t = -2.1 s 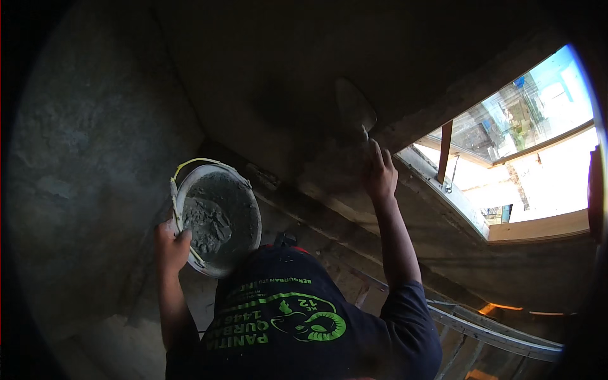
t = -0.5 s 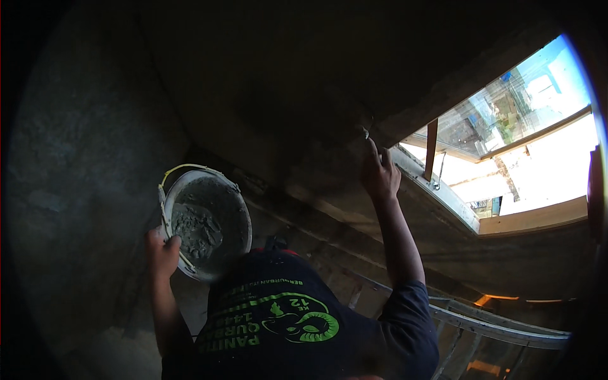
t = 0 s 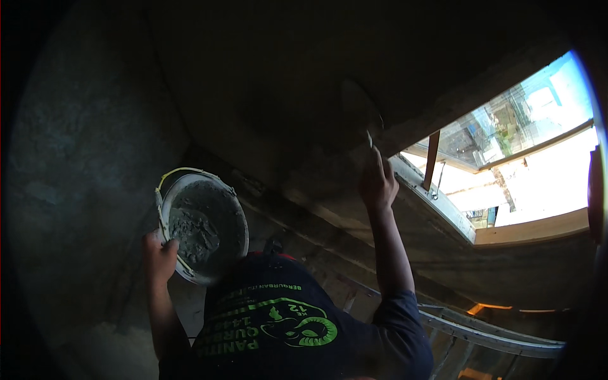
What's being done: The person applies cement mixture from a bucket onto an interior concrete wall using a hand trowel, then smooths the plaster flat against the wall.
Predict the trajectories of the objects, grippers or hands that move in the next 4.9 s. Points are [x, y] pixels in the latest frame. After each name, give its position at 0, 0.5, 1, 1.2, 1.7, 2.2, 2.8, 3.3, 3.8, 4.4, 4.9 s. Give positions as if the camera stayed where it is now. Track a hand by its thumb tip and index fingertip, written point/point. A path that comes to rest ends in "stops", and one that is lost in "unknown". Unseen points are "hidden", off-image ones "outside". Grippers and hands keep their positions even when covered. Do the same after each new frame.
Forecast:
white cement bucket with yellow handle: [203, 227] [202, 228] [204, 228] [203, 229] [197, 229] [199, 233] [201, 234] [216, 238] [222, 242] [220, 240] [209, 229]
pointed metal hand trowel: [363, 114] [352, 132] [337, 157] [359, 137] [360, 148] [308, 202] [243, 239] [217, 226] [213, 230] [215, 233] [276, 217]
left hand: [173, 242]/[171, 237] [172, 247]/[169, 236] [170, 244]/[166, 233] [166, 243]/[161, 233] [161, 242]/[156, 228] [158, 243]/[157, 235] [161, 244]/[161, 241] [176, 250]/[174, 249] [184, 251]/[180, 250] [180, 251]/[180, 246] [172, 239]/[173, 234]
right hand: [369, 166]/[375, 147] [368, 179]/[370, 157] [351, 196]/[348, 174] [372, 184]/[374, 162] [370, 194]/[373, 174] [319, 226]/[319, 219] [280, 255]/[277, 250] [254, 242]/[254, 241] [243, 243]/[243, 255] [256, 238]/[249, 255] [310, 232]/[298, 247]

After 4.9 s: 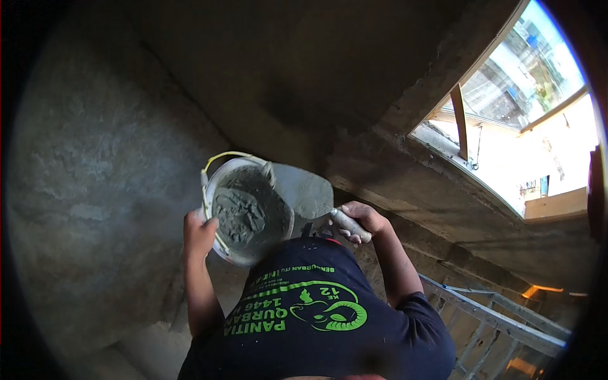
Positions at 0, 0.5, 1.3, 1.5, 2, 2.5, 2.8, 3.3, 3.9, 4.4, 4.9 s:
pointed metal hand trowel: [310, 195] [375, 103] [378, 66] [359, 84] [342, 87] [356, 97] [351, 62] [387, 81] [377, 80] [390, 76] [365, 80]
right hand: [344, 206]/[334, 223] [385, 153]/[397, 139] [384, 121]/[396, 112] [373, 127]/[384, 117] [363, 123]/[374, 112] [371, 135]/[379, 119] [363, 110]/[374, 97] [386, 129]/[397, 118] [387, 128]/[395, 111] [390, 126]/[400, 115] [374, 126]/[383, 113]

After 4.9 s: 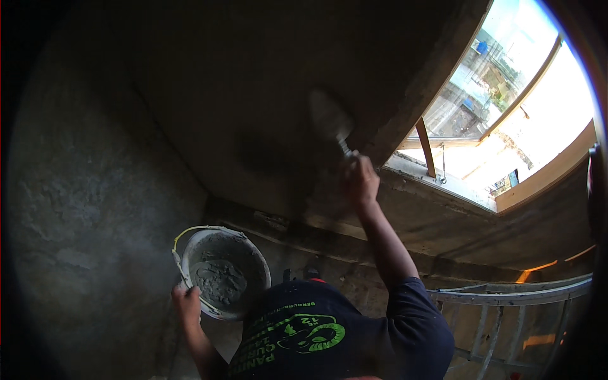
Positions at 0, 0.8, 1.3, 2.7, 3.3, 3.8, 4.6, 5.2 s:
pointed metal hand trowel: [333, 121] [352, 147] [352, 128] [332, 150] [312, 147] [296, 154] [377, 116] [385, 71]
right hand: [345, 167]/[354, 153] [370, 182]/[374, 167] [367, 169]/[373, 154] [359, 182]/[360, 168] [337, 180]/[338, 161] [322, 180]/[318, 161] [392, 164]/[397, 147] [387, 134]/[401, 117]

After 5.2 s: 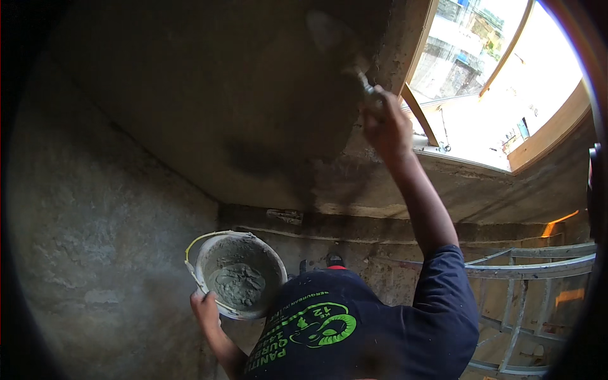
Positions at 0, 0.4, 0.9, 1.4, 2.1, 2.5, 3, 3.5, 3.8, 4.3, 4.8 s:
pointed metal hand trowel: [344, 49] [315, 127] [310, 156] [313, 133] [339, 169] [351, 100] [330, 224] [325, 195] [350, 96] [347, 92] [304, 161]
right hand: [364, 112]/[372, 92] [351, 160]/[348, 140] [344, 176]/[339, 156] [347, 160]/[344, 144] [373, 188]/[367, 173] [379, 141]/[380, 125] [352, 239]/[355, 226] [349, 226]/[353, 215] [385, 142]/[387, 127] [380, 148]/[382, 128] [336, 183]/[332, 170]

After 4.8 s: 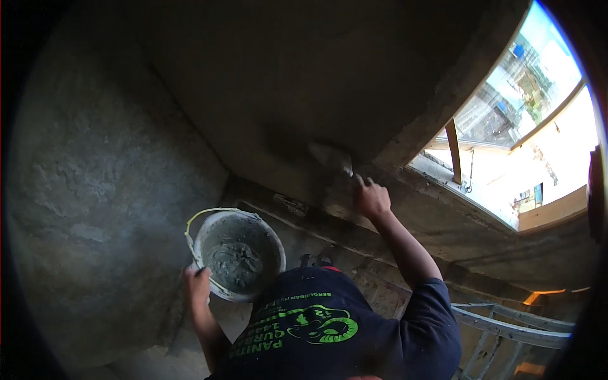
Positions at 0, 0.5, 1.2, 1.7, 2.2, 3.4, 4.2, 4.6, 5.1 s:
pointed metal hand trowel: [335, 160] [339, 185] [246, 247] [239, 244] [265, 236] [354, 157] [364, 151] [356, 124] [353, 132]
right hand: [359, 191]/[359, 177] [351, 205]/[354, 195] [274, 252]/[282, 260] [268, 244]/[266, 257] [300, 259]/[297, 247] [368, 189]/[373, 179] [376, 182]/[382, 175] [367, 166]/[374, 159] [367, 172]/[372, 165]

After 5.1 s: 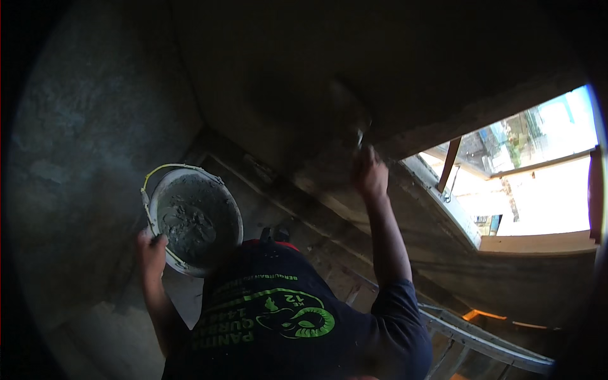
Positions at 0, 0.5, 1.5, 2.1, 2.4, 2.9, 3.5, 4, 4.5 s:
white cement bucket with yellow handle: [195, 221] [194, 221] [184, 213] [201, 242] [236, 266] [297, 282] [271, 263] [221, 216] [216, 206]
pointed metal hand trowel: [351, 112] [344, 137] [304, 275] [254, 249] [252, 252] [275, 250] [275, 270] [406, 188] [470, 124]
left hand: [162, 238]/[158, 230] [161, 238]/[158, 231] [150, 220]/[146, 212] [159, 243]/[158, 241] [201, 275]/[195, 274] [272, 299]/[264, 302] [231, 279]/[229, 280] [181, 223]/[184, 215] [180, 209]/[185, 200]
right hand: [356, 156]/[362, 150] [352, 173]/[359, 168] [297, 285]/[300, 286] [278, 280]/[280, 271] [276, 276]/[280, 276] [298, 257]/[295, 273] [314, 270]/[303, 285] [398, 252]/[389, 237] [439, 179]/[461, 168]

